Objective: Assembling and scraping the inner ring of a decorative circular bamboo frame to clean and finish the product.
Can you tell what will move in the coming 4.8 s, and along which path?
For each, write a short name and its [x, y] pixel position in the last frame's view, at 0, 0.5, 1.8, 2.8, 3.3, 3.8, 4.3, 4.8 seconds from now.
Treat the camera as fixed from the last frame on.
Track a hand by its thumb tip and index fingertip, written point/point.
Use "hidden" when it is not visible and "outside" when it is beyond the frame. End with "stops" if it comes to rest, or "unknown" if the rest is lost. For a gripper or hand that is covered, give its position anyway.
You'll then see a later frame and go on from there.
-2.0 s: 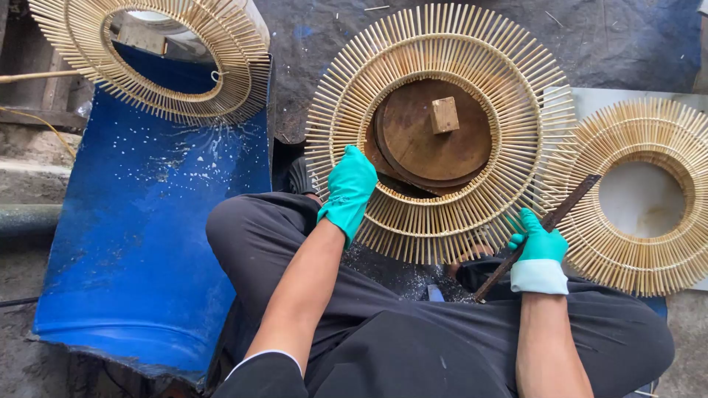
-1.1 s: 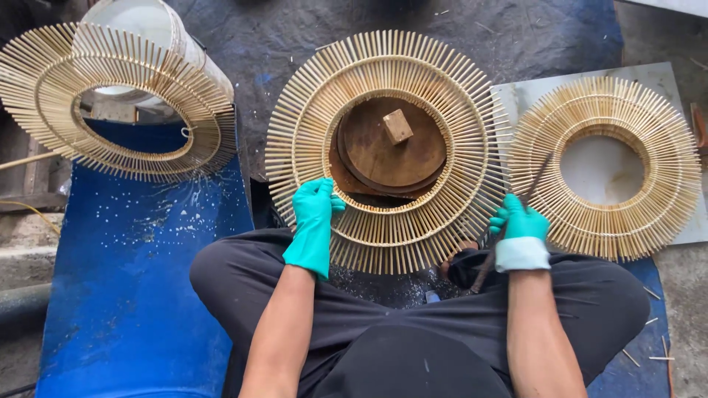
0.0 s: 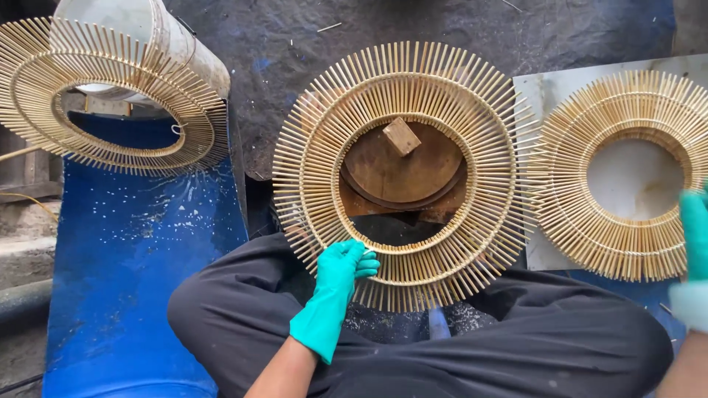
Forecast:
round bamboo sunburst frame: [402, 181] [393, 189] [402, 181] [406, 192] [402, 189] [413, 184] [398, 183] [390, 173]
left hand: [359, 244]/[363, 244] [343, 197]/[336, 187] [372, 128]/[357, 135] [352, 157]/[350, 136] [353, 158]/[350, 137] [296, 158]/[277, 153] [261, 187]/[269, 189] [258, 189]/[268, 194]
right hand: [667, 207]/[671, 197] [491, 137]/[508, 135] [449, 99]/[462, 92] [384, 129]/[407, 125] [439, 113]/[454, 102] [551, 209]/[547, 215] [540, 179]/[537, 179] [519, 184]/[516, 187]

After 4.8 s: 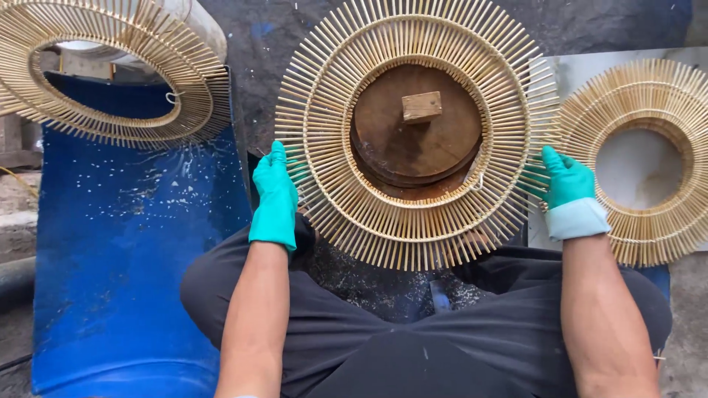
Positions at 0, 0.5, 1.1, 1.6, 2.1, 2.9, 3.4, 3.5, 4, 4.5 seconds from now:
round bamboo sunburst frame: [416, 133] [417, 119] [422, 119] [426, 122] [426, 119] [427, 110] [433, 122] [423, 129] [397, 101] [402, 87]
round wooden disc with block handle: [418, 124] [418, 124] [418, 120] [417, 125] [420, 121] [416, 110] [408, 112] [407, 119] [395, 101] [396, 79]
long dark metal file: hidden hidden hidden hidden hidden hidden hidden hidden [497, 296] [510, 281]
thin bamboo stick: hidden hidden hidden hidden hidden hidden hidden hidden [506, 301] [505, 274]
left hand: [277, 144]/[286, 150] [277, 142]/[285, 150] [458, 128]/[464, 80] [471, 140]/[484, 81] [303, 136]/[263, 129] [403, 148]/[385, 97] [472, 160]/[487, 115] [454, 166]/[460, 112] [408, 154]/[365, 101] [411, 146]/[376, 93]
right hand: [549, 150]/[544, 153] [542, 129]/[544, 130] [548, 126]/[550, 130] [547, 125]/[553, 129] [547, 133]/[552, 136] [534, 162]/[543, 179] [527, 167]/[538, 163] [613, 183]/[621, 173] [514, 301]/[514, 316] [491, 290]/[496, 296]

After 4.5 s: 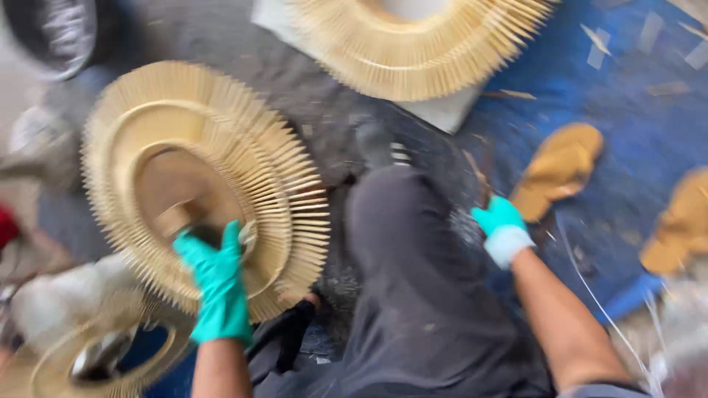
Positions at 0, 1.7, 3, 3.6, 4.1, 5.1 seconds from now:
round bamboo sunburst frame: [199, 199] [220, 188] [149, 268] [213, 219] [214, 218] [218, 208]
round wooden disc with block handle: [188, 201] [221, 181] [146, 267] [201, 227] [202, 227] [206, 216]
long dark metal file: [487, 186] [512, 257] [281, 255] [359, 146] [336, 153] [355, 271]
thin bamboo stick: [480, 182] [454, 174] [257, 281] [376, 163] [351, 165] [351, 252]
left hand: [240, 225]/[183, 226] [244, 231]/[216, 220] [214, 299]/[224, 277] [256, 234]/[189, 227] [260, 236]/[197, 217] [258, 220]/[198, 208]
right hand: [479, 209]/[495, 206] [402, 137]/[412, 95] [271, 262]/[278, 249] [349, 164]/[370, 160] [332, 169]/[351, 165] [340, 243]/[337, 215]

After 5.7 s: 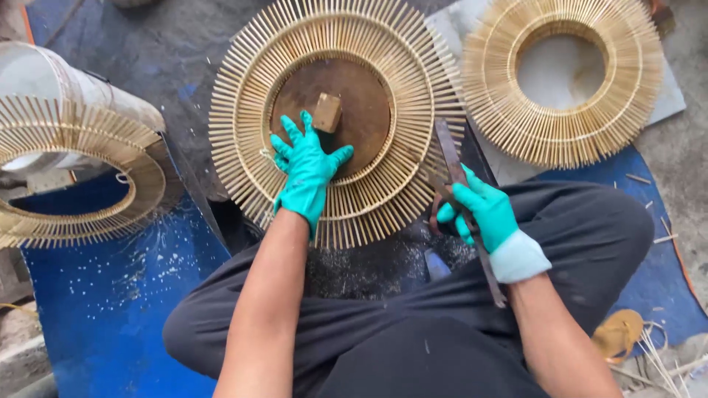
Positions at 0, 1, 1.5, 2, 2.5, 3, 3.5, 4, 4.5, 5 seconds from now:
long dark metal file: [469, 213] [467, 224] [476, 232] [498, 118] [499, 142] [469, 216] [470, 218] [463, 218] [468, 218] [488, 129]
thin bamboo stick: [458, 201] [453, 215] [460, 222] [484, 131] [472, 142] [455, 209] [457, 211] [450, 212] [454, 215] [479, 144]
left hand: [353, 155]/[304, 114] [351, 160]/[301, 117] [345, 169]/[307, 119] [352, 157]/[294, 117] [351, 159]/[295, 117] [349, 157]/[294, 118] [337, 168]/[298, 116] [343, 165]/[292, 119] [336, 169]/[296, 115] [349, 164]/[292, 123]
right hand: [463, 188]/[461, 165] [456, 195]/[452, 175] [463, 201]/[460, 179] [470, 126]/[516, 81] [485, 134]/[510, 100] [461, 196]/[455, 180] [467, 200]/[459, 187] [459, 193]/[449, 183] [461, 193]/[455, 177] [461, 142]/[504, 94]

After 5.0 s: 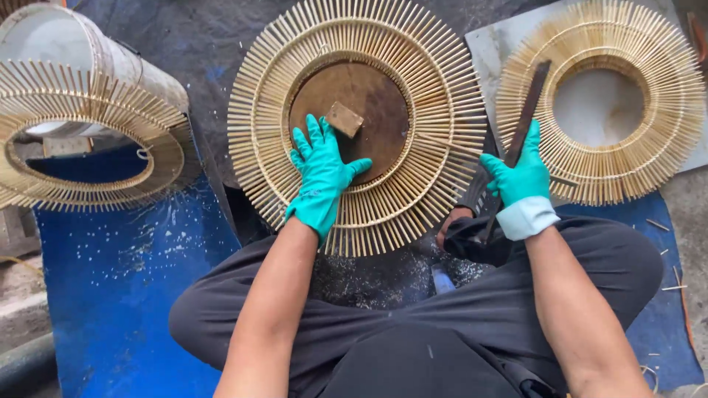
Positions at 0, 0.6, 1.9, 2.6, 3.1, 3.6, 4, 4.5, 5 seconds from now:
round bamboo sunburst frame: [350, 124] [348, 122] [351, 117] [347, 115] [345, 113] [350, 102] [355, 100] stops
round wooden disc with block handle: [348, 123] [346, 121] [349, 116] [345, 114] [344, 112] [349, 101] [353, 100] stops
long dark metal file: [515, 151] [492, 238] [517, 138] [472, 248] [553, 116] [506, 123] [504, 140] [517, 140] [512, 139]
thin bamboo stick: [503, 165] [477, 210] [499, 151] [461, 243] [515, 143] [504, 146] [492, 164] [504, 158] [504, 163]
left hand: [370, 165]/[319, 117] [369, 165]/[318, 117] [373, 162]/[325, 112] [369, 161]/[323, 112] [367, 158]/[320, 111] [364, 161]/[324, 99] [355, 162]/[331, 95] [369, 164]/[335, 104] [367, 161]/[331, 99]
right hand: [486, 160]/[537, 118] [497, 213]/[491, 197] [489, 151]/[543, 114] [473, 223]/[467, 208] [512, 133]/[522, 132] [487, 139]/[496, 142] [485, 155]/[490, 160] [496, 150]/[503, 156] [492, 155]/[501, 160]

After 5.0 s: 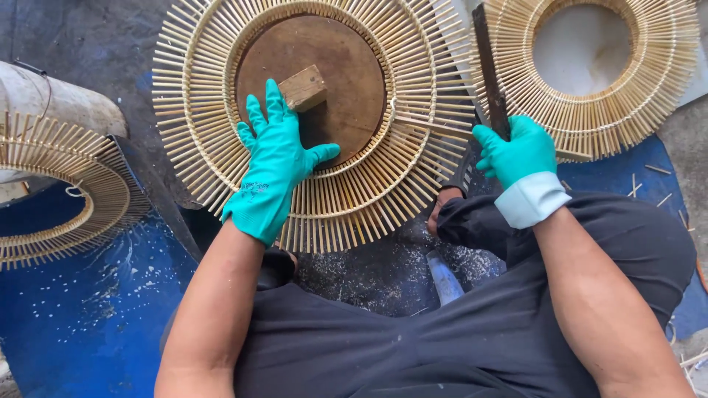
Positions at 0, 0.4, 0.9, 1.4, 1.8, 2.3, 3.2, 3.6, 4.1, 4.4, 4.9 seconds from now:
round bamboo sunburst frame: [312, 93] [316, 92] [319, 95] [324, 91] [321, 98] [316, 92] [313, 106] [313, 100] [312, 104] [318, 98] [318, 109]
round wooden disc with block handle: [311, 92] [315, 90] [319, 92] [323, 88] [321, 96] [316, 89] [313, 102] [311, 98] [310, 102] [317, 95] [316, 107]
long dark metal file: [497, 108] [606, 160] [511, 216] [527, 230] [520, 228] [549, 203] [581, 79] [521, 96] [526, 160] [529, 184] [534, 209]
thin bamboo stick: [491, 137] [529, 151] [412, 199] [417, 201] [428, 195] [427, 178] [513, 115] [487, 131] [486, 156] [460, 177] [438, 195]
left hand: [336, 157]/[281, 90] [337, 151]/[288, 94] [342, 147]/[296, 82] [337, 149]/[297, 78] [324, 161]/[299, 90] [332, 154]/[287, 84] [332, 159]/[290, 89] [331, 159]/[287, 88] [327, 163]/[290, 94] [326, 162]/[293, 89] [327, 162]/[298, 90]
right hand: [476, 131]/[487, 135] [549, 138]/[546, 127] [421, 186]/[415, 169] [432, 187]/[426, 175] [440, 201]/[436, 185] [440, 173]/[435, 163] [498, 110]/[515, 120] [469, 127]/[482, 135] [484, 142]/[483, 140] [462, 169]/[455, 167] [449, 176]/[444, 170]

